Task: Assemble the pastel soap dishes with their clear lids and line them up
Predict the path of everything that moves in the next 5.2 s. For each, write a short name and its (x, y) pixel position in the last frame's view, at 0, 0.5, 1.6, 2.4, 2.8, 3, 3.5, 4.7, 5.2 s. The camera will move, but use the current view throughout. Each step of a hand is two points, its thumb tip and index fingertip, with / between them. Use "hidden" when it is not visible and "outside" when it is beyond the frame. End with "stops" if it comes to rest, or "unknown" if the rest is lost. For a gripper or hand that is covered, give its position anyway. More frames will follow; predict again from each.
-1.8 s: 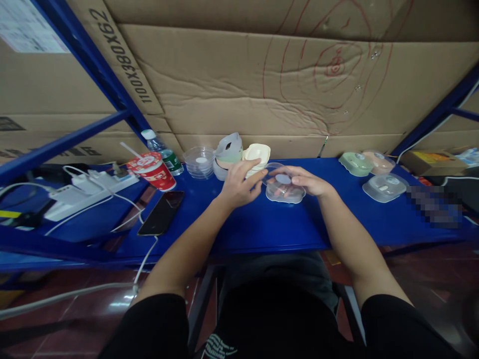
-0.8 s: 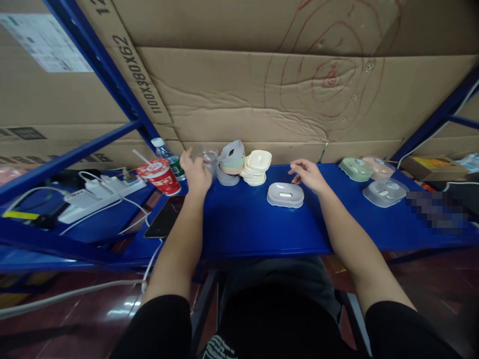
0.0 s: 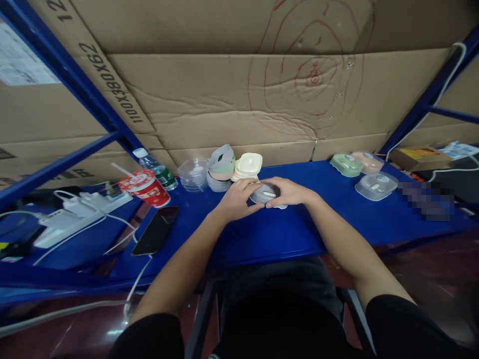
gray soap dish body: (264, 193) (256, 187) (273, 180) (284, 168) (283, 168) (273, 168) (209, 140) (219, 155) (219, 155)
cream soap dish tray: (281, 206) (270, 206) (249, 161) (263, 176) (308, 177) (308, 177) (304, 175) (245, 164) (246, 165)
cream soap dish tray: (250, 163) (250, 163) hidden (252, 165) (265, 177) stops
left hand: (263, 206)/(263, 185) (259, 203)/(248, 169) (248, 180)/(253, 160) (254, 178)/(251, 172) (264, 185)/(264, 174) (269, 191)/(271, 184) (214, 166)/(212, 156) (224, 170)/(210, 156) (225, 170)/(210, 157)
right hand: (266, 209)/(257, 184) (261, 207)/(253, 175) (285, 175)/(260, 172) (289, 161)/(282, 160) (293, 157)/(277, 162) (286, 160)/(265, 162) (290, 188)/(292, 174) (242, 185)/(244, 169) (263, 187)/(270, 166)

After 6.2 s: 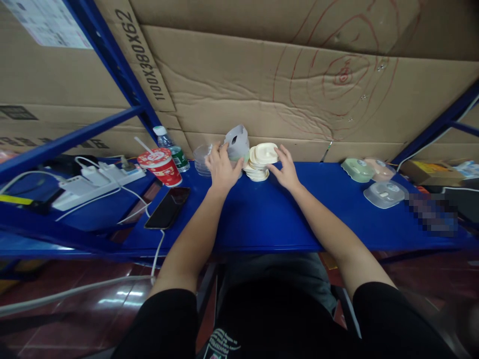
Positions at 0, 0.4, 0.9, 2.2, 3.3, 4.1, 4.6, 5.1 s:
clear lid: (358, 168) (358, 168) (353, 165) (292, 180) (218, 152) (212, 159) stops
green soap dish body: (358, 171) (358, 171) (351, 167) (290, 194) (286, 191) (282, 188) (248, 141) (224, 132)
cream soap dish tray: hidden hidden hidden (297, 207) (297, 207) (297, 207) (297, 207) (279, 203)
left hand: (241, 159)/(227, 144) (241, 159)/(227, 143) (253, 163)/(242, 145) (279, 201)/(279, 181) (224, 153)/(217, 145) (278, 202)/(279, 176) (249, 163)/(230, 141) (229, 141)/(208, 128)
right hand: (267, 166)/(273, 148) (272, 164)/(292, 140) (335, 172)/(348, 163) (315, 153)/(287, 169) (284, 206)/(279, 178) (287, 198)/(279, 178) (285, 192)/(283, 168) (285, 196)/(280, 190)

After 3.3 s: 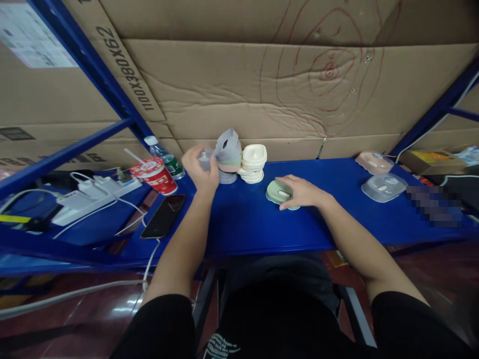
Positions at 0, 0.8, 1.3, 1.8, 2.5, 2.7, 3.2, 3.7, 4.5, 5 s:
green soap dish body: (279, 191) (274, 189) (235, 144) (212, 137) (217, 140) (216, 141) stops
cream soap dish tray: (292, 207) (292, 207) (292, 207) (275, 204) (275, 204) (275, 202) (272, 148) (264, 149) (253, 150) (253, 150)
clear lid: (384, 185) (384, 185) (384, 185) (384, 185) (384, 185) (384, 185) (384, 185) (384, 185) (382, 186) (278, 185)
gray soap dish body: (383, 189) (383, 189) (383, 189) (383, 189) (383, 189) (383, 189) (383, 189) (383, 189) (382, 190) (277, 188)
left hand: (215, 157)/(207, 151) (273, 203)/(272, 176) (240, 166)/(218, 145) (220, 146)/(197, 134) (220, 149)/(204, 140) (218, 149)/(201, 140) (215, 150)/(201, 140) (217, 152)/(202, 141) (249, 167)/(241, 155) (264, 180)/(264, 174)
right hand: (280, 207)/(274, 179) (280, 199)/(272, 179) (279, 193)/(276, 169) (281, 196)/(275, 190) (282, 196)/(280, 194) (282, 193)/(283, 194) (283, 155)/(285, 157) unknown

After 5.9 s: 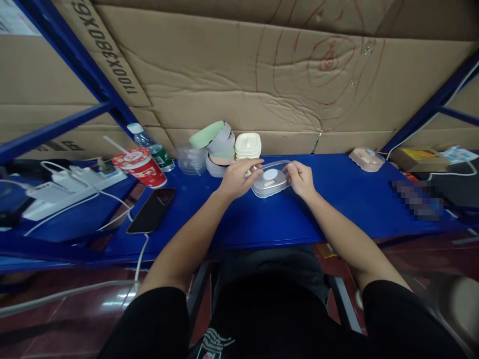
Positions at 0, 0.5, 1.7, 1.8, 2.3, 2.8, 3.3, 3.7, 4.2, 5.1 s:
clear lid: (271, 175) (217, 199) (203, 189) stops
gray soap dish body: (269, 184) (267, 183) (264, 185) (263, 186) (263, 186) (263, 185) (262, 182) (289, 169) (282, 177) (264, 197)
cream soap dish tray: (266, 195) (266, 195) (262, 197) (261, 197) (260, 199) (260, 198) (267, 197) (267, 193) (258, 195) (244, 202)
left hand: (261, 172)/(264, 164) (221, 187)/(220, 188) (256, 204)/(256, 171) (255, 204)/(255, 171) (253, 206)/(257, 173) (254, 204)/(257, 173) (254, 205)/(258, 170) (256, 195)/(256, 174) (249, 180)/(246, 180) (242, 195)/(238, 182)
right hand: (285, 167)/(281, 172) (269, 196)/(267, 170) (268, 195)/(266, 175) (269, 194)/(266, 176) (268, 200)/(264, 179) (268, 199)/(266, 177) (267, 185)/(273, 174) (305, 150)/(303, 166) (296, 168)/(293, 166) (274, 182)/(269, 172)

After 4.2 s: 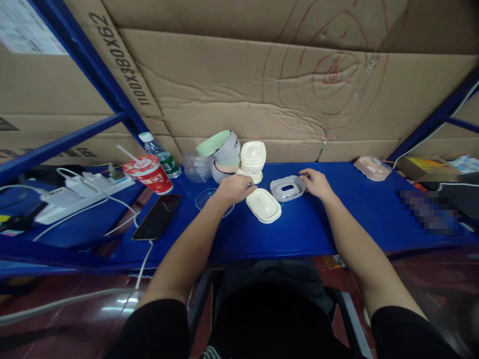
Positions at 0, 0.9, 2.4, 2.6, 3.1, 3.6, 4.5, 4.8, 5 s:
gray soap dish body: (287, 187) (268, 210) stops
cream soap dish tray: (263, 205) (248, 212) (238, 217) stops
clear lid: (373, 166) (373, 166) (360, 165) (354, 169) (298, 175) (274, 184) (211, 195) (212, 197) (206, 195)
pink soap dish body: (372, 169) (372, 169) (357, 167) (351, 172) (295, 198) stops
left hand: (254, 188)/(251, 188) (246, 203)/(243, 190) (272, 208)/(270, 187) (273, 208)/(270, 187) (273, 204)/(271, 185) (263, 181)/(263, 180) (218, 186)/(202, 190) (217, 188)/(202, 190) (219, 174)/(208, 178)
right hand: (300, 177)/(298, 175) (279, 191)/(273, 181) (349, 168)/(366, 161) (339, 173)/(354, 166) (297, 184)/(296, 172) (291, 194)/(278, 179) (287, 187)/(287, 179) (290, 187)/(289, 187) (293, 183)/(291, 186)

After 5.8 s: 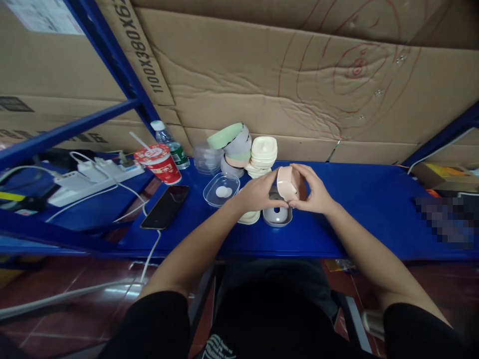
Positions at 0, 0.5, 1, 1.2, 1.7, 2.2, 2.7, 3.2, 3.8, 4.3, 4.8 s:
gray soap dish body: (278, 212) (278, 212) (278, 212) (278, 212) (278, 212) (278, 212) (278, 203) stops
pink soap dish body: (290, 183) (301, 185) (304, 187) (300, 189) (281, 200) (276, 199) (280, 189) stops
cream soap dish tray: (281, 184) (289, 187) (274, 176) (259, 178) (253, 197) (247, 203) (250, 209) (250, 209) (250, 209) (250, 209) hidden
left hand: (289, 207)/(286, 172) (288, 211)/(291, 169) (278, 202)/(273, 153) (264, 191)/(260, 163) (267, 206)/(251, 188) (260, 188)/(248, 176) (270, 177)/(267, 179) (271, 191)/(269, 187) (271, 194)/(270, 191) (269, 193)/(268, 192) unknown
right hand: (289, 206)/(292, 165) (280, 209)/(315, 159) (289, 213)/(313, 163) (287, 213)/(310, 166) (278, 217)/(276, 205) (272, 227)/(272, 218) (280, 215)/(275, 182) (289, 203)/(286, 168) (293, 188)/(295, 176) stops

